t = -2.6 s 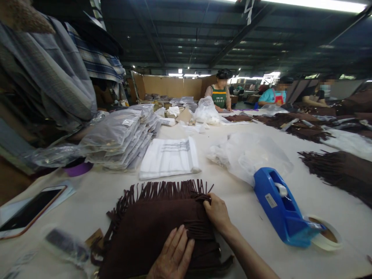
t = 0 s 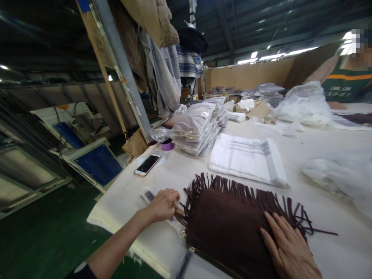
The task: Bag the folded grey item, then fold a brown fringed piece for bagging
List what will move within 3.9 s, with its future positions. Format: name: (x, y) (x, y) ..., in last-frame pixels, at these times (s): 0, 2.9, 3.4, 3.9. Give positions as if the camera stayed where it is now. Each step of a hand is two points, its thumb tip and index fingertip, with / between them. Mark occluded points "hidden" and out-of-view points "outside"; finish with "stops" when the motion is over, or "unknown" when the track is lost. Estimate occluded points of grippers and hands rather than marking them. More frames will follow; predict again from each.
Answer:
brown fringed pouch: (235, 229) (246, 223) (245, 228) (249, 236)
left hand: (171, 208)/(178, 205) (243, 227)/(242, 205) (194, 220)/(194, 213) (208, 231)/(214, 236)
right hand: (277, 245)/(258, 230) (283, 234)/(272, 218) unknown

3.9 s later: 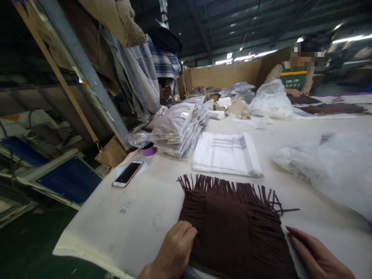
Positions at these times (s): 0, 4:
brown fringed pouch: (230, 231) (244, 249)
left hand: (190, 235)/(197, 239) (176, 260)/(175, 261)
right hand: (291, 242)/(285, 232) outside/(187, 243)

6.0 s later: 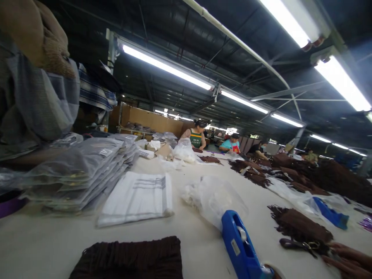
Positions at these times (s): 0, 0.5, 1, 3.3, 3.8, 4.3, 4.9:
plastic-wrapped strap: hidden outside outside hidden outside (124, 278) (124, 276)
small clear printed plastic bag: hidden hidden hidden hidden (193, 239) outside outside

